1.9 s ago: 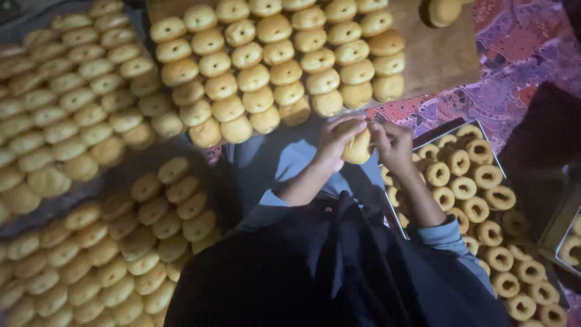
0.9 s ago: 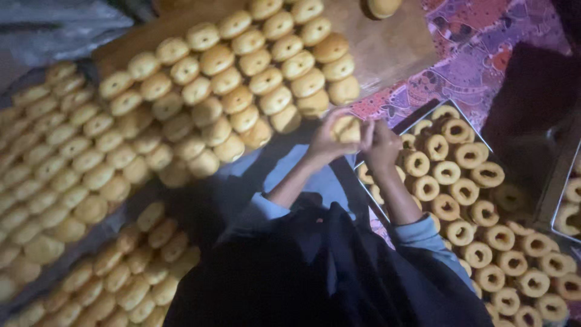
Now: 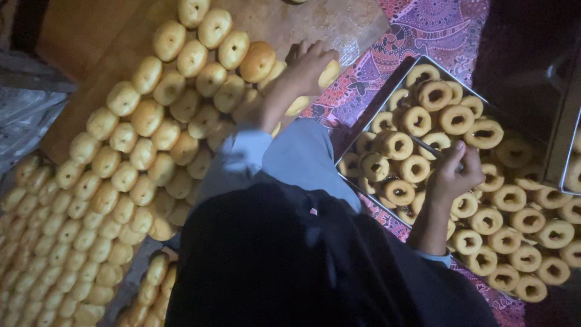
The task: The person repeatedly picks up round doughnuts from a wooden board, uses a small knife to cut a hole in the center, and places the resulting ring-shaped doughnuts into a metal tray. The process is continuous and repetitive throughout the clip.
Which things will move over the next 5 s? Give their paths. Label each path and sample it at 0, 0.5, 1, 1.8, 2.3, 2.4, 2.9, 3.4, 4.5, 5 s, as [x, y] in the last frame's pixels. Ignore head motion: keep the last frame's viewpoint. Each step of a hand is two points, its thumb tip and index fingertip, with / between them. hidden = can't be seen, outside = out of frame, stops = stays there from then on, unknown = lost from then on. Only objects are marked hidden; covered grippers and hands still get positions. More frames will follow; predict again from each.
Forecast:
small knife: [428, 148] [425, 157] [372, 165] hidden hidden hidden hidden [374, 150] [366, 164] [328, 209]
round golden doughnut: [328, 73] [324, 94] stops
round golden doughnut: outside outside [317, 75] [269, 253] [282, 259] [288, 254] [310, 203] [309, 112] [288, 111] [288, 111]
round golden doughnut: outside outside outside hidden hidden hidden hidden hidden [279, 20] [283, 211]
left hand: [320, 88]/[338, 58] outside/[281, 0] [301, 62]/[305, 49] [269, 241]/[267, 215] [277, 237]/[274, 219] [281, 234]/[277, 215] [305, 184]/[305, 170] [313, 129]/[313, 89] [283, 33]/[263, 5] [280, 185]/[284, 159]
right hand: [462, 145]/[450, 152] [457, 153]/[444, 159] [402, 158]/[393, 164] [293, 240]/[296, 239] [298, 250]/[304, 254] [307, 238]/[310, 242] [325, 177]/[330, 184] [402, 142]/[395, 152] [398, 155]/[390, 163] [360, 212]/[352, 212]

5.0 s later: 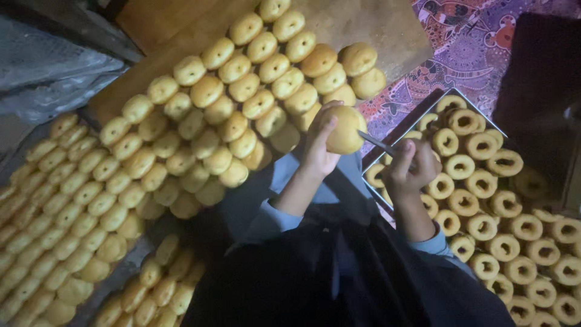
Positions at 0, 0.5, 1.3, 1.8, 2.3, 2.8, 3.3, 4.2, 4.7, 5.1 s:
small knife: [378, 144] [368, 160] [388, 133] [400, 117] [421, 131] [422, 141] [362, 130] hidden hidden hidden
round golden doughnut: [343, 129] [344, 185] [367, 157] [368, 104] [328, 56] stops
round golden doughnut: outside outside outside outside outside outside [308, 61] [295, 246] [321, 204] [354, 194]
left hand: [334, 123]/[338, 106] [354, 166]/[356, 148] [358, 132]/[362, 127] [357, 121]/[366, 84] [321, 70]/[337, 43] outside [298, 66]/[305, 57] [307, 188]/[313, 172] [318, 166]/[322, 156] [337, 163]/[345, 160]
right hand: [410, 141]/[399, 149] [373, 157]/[373, 167] [375, 132]/[379, 141] [423, 112]/[418, 120] [452, 122]/[440, 132] [453, 133]/[441, 141] [390, 120]/[384, 128] [326, 182]/[333, 190] [329, 166]/[333, 176] [359, 165]/[362, 175]

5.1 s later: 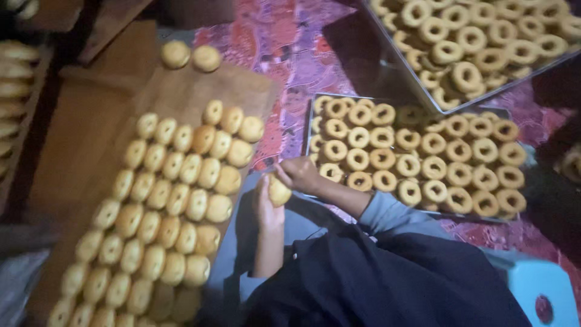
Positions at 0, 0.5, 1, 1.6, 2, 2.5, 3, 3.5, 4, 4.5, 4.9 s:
small knife: hidden hidden [307, 150] [316, 130] [318, 137] [283, 140] [253, 187] hidden hidden hidden hidden
round golden doughnut: [279, 188] [280, 186] [179, 134] [180, 105] [180, 122] stops
round golden doughnut: [206, 58] [206, 58] [206, 58] [206, 58] [190, 62] [238, 96] [227, 197] [251, 237] [251, 233] [249, 215] [228, 169]
left hand: [263, 180]/[269, 174] [272, 178]/[269, 167] [209, 146]/[190, 117] [196, 133]/[189, 96] [190, 79]/[179, 75] [232, 98]/[213, 86] [224, 193]/[221, 177] [241, 221]/[237, 209] [238, 213]/[237, 203] [245, 195]/[244, 186] [246, 170]/[227, 151]
right hand: [275, 169]/[284, 174] [289, 161]/[292, 165] [324, 133]/[321, 143] [329, 114]/[328, 127] [328, 122]/[327, 132] [300, 122]/[297, 131] [260, 171]/[264, 178] [255, 208]/[268, 212] [251, 201]/[264, 209] [253, 187]/[266, 196] [238, 143]/[243, 149]

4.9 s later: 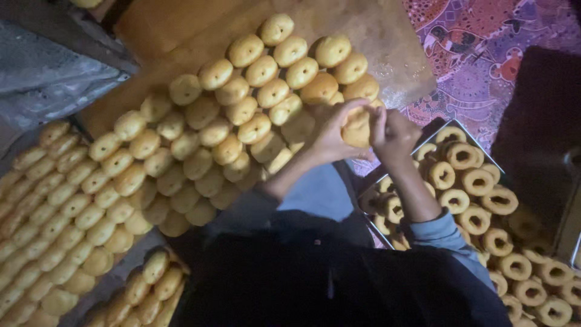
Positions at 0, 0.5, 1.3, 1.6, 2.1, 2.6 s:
small knife: hidden [398, 121] [406, 141] [361, 141] [338, 199] hidden
round golden doughnut: [358, 127] [313, 11] [320, 15] stops
round golden doughnut: hidden hidden [373, 47] [327, 132] [312, 197] [318, 179]
left hand: [364, 135]/[361, 103] [305, 36]/[320, 7] [367, 42]/[360, 25] [312, 119]/[325, 109] [305, 188]/[314, 173] [312, 163]/[319, 154]
right hand: [383, 105]/[380, 114] [428, 108]/[422, 120] [434, 133]/[424, 141] [400, 139]/[388, 147] [339, 180]/[339, 190] [327, 166]/[331, 175]

